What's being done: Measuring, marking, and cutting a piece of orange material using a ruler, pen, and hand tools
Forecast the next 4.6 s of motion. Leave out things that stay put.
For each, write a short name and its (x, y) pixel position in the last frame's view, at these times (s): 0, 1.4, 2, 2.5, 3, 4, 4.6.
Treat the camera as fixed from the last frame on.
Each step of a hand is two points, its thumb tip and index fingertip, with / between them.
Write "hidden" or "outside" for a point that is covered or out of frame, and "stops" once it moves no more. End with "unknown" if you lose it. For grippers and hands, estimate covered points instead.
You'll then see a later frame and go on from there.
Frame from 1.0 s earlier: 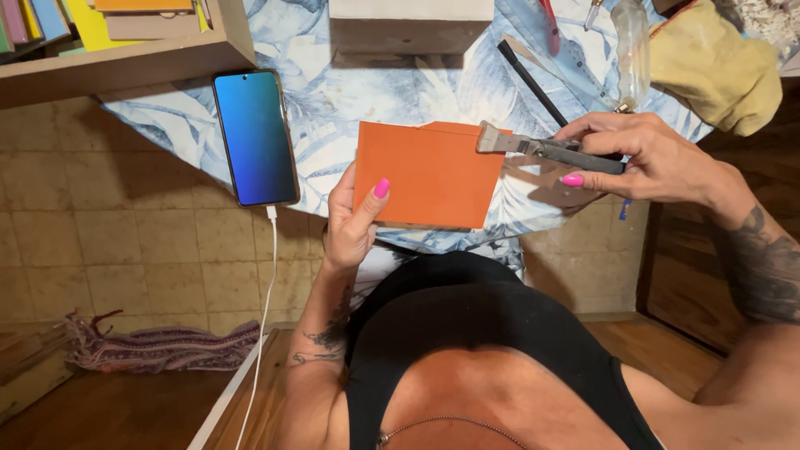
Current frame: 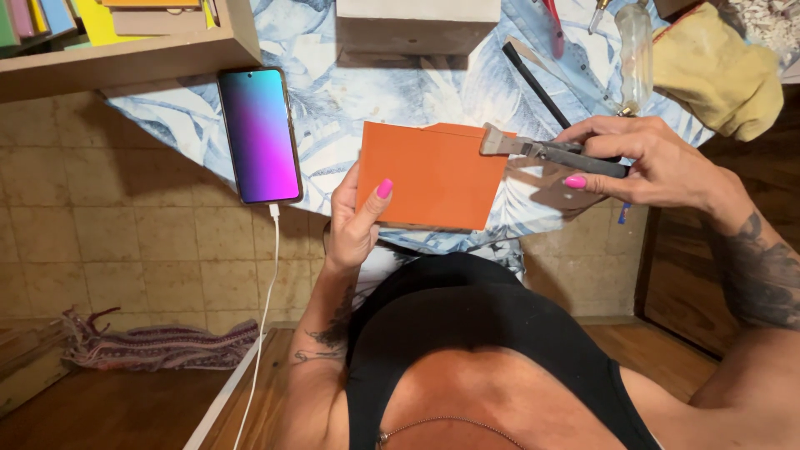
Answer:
orange rectangular sheet: (431, 176) (429, 180) (430, 185) (429, 186) (425, 186) (411, 195) (438, 194)
left hand: (387, 184)/(387, 146) (385, 189)/(386, 152) (386, 195)/(385, 159) (386, 195)/(384, 157) (384, 194)/(385, 159) (369, 203)/(370, 169) (398, 199)/(399, 162)
right hand: (575, 183)/(593, 179) (572, 175)/(560, 154) (586, 182)/(561, 169) (577, 182)/(552, 171) (559, 187)/(549, 156) (581, 172)/(597, 153) (581, 197)/(577, 191)

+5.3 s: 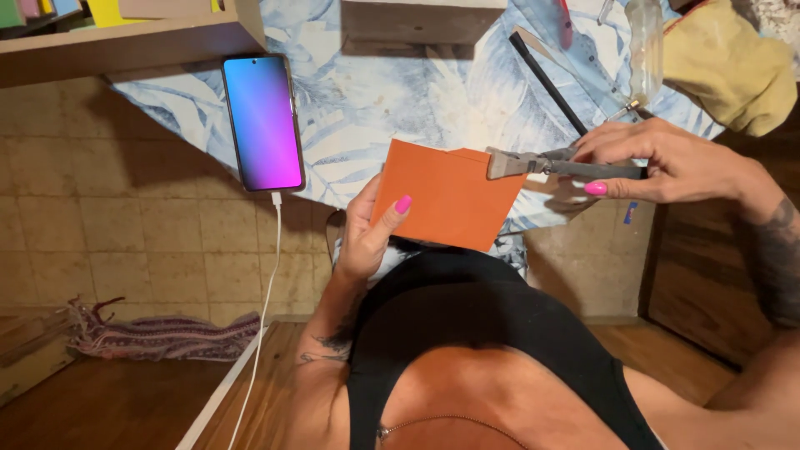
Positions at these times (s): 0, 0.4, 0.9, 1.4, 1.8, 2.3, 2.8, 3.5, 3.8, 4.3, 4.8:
orange rectangular sheet: (446, 196) (445, 195) (449, 198) (449, 200) (448, 198) (450, 201) (446, 204) (448, 203) (437, 203) (375, 139) outside
gray-handled pliers: (550, 166) (545, 164) (549, 168) (547, 167) (545, 168) (547, 173) (543, 177) (542, 180) (549, 177) (560, 176) (600, 168)
thin orange strip: hidden hidden hidden hidden hidden hidden hidden (471, 160) (471, 171) (471, 187) (471, 187)
left hand: (405, 199)/(409, 164) (405, 198)/(408, 162) (409, 202)/(413, 167) (410, 203)/(416, 168) (409, 202)/(415, 167) (410, 204)/(416, 168) (408, 203)/(414, 169) (410, 201)/(417, 170) (399, 202)/(402, 169) (316, 172)/(271, 112) outside
right hand: (595, 193)/(570, 183) (592, 191)/(574, 185) (595, 192)/(586, 194) (595, 190)/(593, 190) (590, 191)/(584, 193) (607, 195)/(584, 179) (601, 197)/(563, 193) (581, 202)/(531, 171) (600, 204)/(557, 196) (611, 212)/(555, 187) (633, 218)/(575, 179)

